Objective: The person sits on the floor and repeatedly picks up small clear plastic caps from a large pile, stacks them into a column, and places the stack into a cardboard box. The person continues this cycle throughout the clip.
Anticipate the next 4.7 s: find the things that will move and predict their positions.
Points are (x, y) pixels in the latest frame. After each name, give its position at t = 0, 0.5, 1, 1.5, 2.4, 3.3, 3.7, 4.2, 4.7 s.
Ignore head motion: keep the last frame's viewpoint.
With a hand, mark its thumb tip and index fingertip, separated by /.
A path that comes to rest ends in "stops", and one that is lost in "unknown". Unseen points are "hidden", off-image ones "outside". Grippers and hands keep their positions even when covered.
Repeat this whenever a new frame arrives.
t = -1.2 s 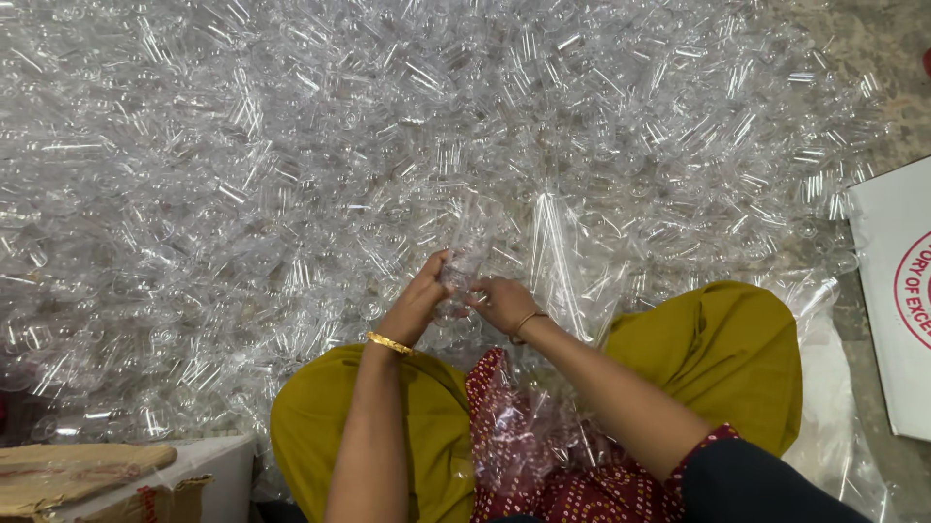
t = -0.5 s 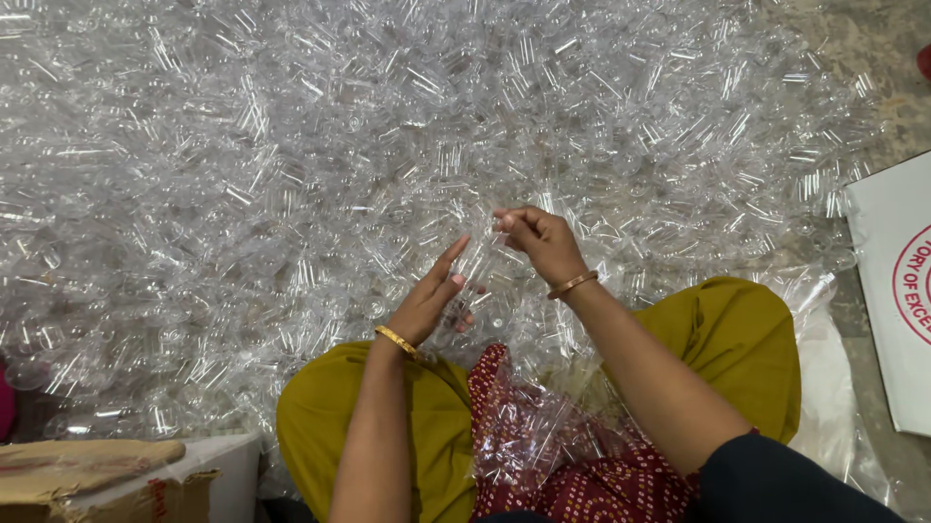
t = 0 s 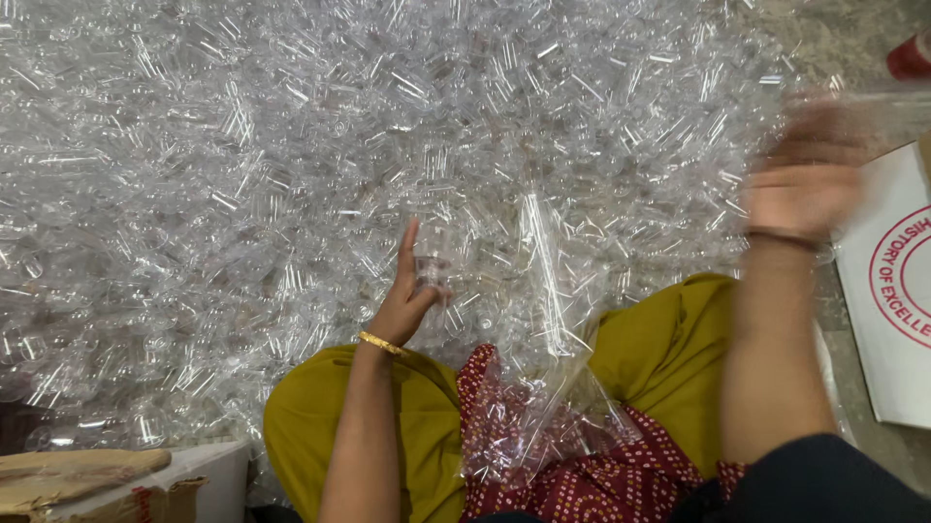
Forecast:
stack of clear plastic caps: (441, 250) (423, 249) (450, 242) (438, 234) (368, 188) (401, 201) (436, 206) (431, 204) (450, 212)
left hand: (443, 285)/(416, 217) (407, 302)/(393, 249) (423, 305)/(419, 256) (416, 294)/(401, 249) (409, 250)/(380, 221) (453, 280)/(414, 236) (453, 287)/(420, 251) (451, 287)/(413, 254) (450, 294)/(417, 259)
right hand: (824, 146)/(804, 117) (468, 249)/(468, 237) (486, 212)/(480, 208) (485, 225)/(493, 182) (477, 280)/(471, 248) (449, 299)/(445, 250) (460, 286)/(455, 255) (458, 294)/(440, 259) (465, 271)/(450, 236)

